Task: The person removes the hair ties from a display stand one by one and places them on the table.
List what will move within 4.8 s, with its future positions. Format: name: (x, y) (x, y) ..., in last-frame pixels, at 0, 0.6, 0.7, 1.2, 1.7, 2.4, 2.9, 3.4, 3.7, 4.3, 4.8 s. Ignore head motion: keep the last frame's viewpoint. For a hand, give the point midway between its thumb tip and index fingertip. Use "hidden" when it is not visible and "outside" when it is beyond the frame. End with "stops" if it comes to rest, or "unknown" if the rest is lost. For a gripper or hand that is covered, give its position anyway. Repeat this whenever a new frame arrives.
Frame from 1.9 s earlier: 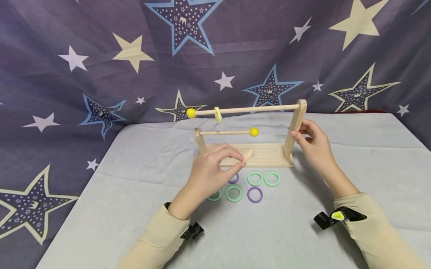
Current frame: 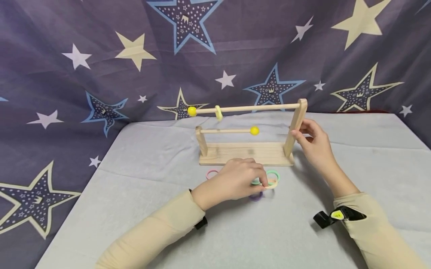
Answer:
peach hair tie: (271, 185) (275, 192) stops
left hand: (261, 187) (265, 195) (265, 195) (264, 196) (262, 187) (245, 162) (226, 140) (210, 123) (211, 120) (217, 122) (214, 122)

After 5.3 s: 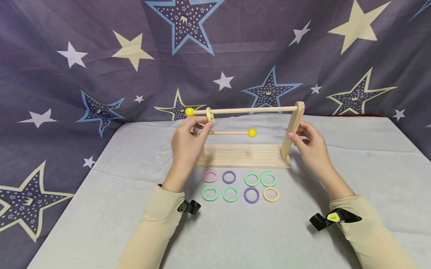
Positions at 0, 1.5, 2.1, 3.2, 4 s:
yellow hair tie: (209, 115) (194, 112) (189, 112) (178, 112) (173, 115)
left hand: (207, 121) (190, 118) (183, 117) (173, 116) (171, 119)

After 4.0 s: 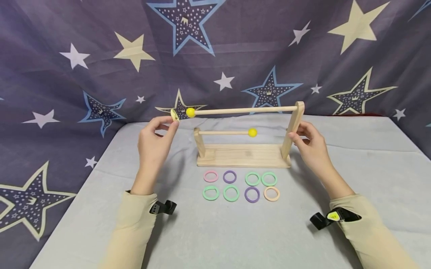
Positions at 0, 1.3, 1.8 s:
yellow hair tie: (174, 115) (186, 152) (192, 163)
left hand: (172, 120) (181, 155) (187, 167)

